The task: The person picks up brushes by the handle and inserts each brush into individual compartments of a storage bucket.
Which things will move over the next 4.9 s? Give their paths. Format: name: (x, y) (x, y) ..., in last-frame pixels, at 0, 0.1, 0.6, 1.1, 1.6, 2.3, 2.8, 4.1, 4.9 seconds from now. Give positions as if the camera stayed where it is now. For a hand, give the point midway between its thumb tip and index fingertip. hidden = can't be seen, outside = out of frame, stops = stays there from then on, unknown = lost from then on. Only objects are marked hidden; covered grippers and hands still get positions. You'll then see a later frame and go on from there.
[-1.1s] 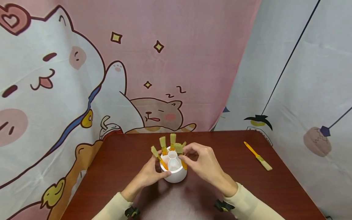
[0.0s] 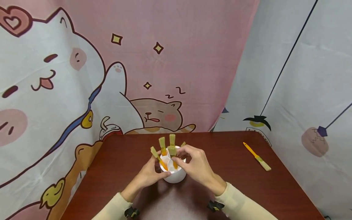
paintbrush with orange handle: (174, 157) (174, 157) (174, 161) (173, 163) (171, 166) (167, 168) (165, 163) stops
right hand: (177, 158) (177, 159) (177, 163) (176, 168) (174, 170) (175, 171) (187, 166) (240, 150) (257, 151)

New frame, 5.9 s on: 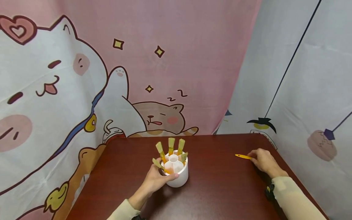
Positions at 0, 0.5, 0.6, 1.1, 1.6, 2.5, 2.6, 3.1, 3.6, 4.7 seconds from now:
paintbrush with orange handle: (250, 158) (241, 164) (241, 165) (242, 162) (241, 161) (231, 157) (229, 156) (220, 154) (211, 155) (193, 159)
right hand: (256, 158) (246, 165) (245, 166) (251, 160) (248, 160) (234, 152) (232, 151) (221, 147) (214, 150) (198, 160)

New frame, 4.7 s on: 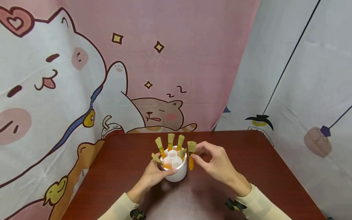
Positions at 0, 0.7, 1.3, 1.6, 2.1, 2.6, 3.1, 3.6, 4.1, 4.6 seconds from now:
paintbrush with orange handle: (191, 155) (183, 154) (179, 158) (178, 159) (178, 161) (177, 163) stops
right hand: (196, 156) (188, 155) (184, 159) (183, 160) (182, 162) (183, 164) (182, 166) (181, 166) (185, 165) (194, 164)

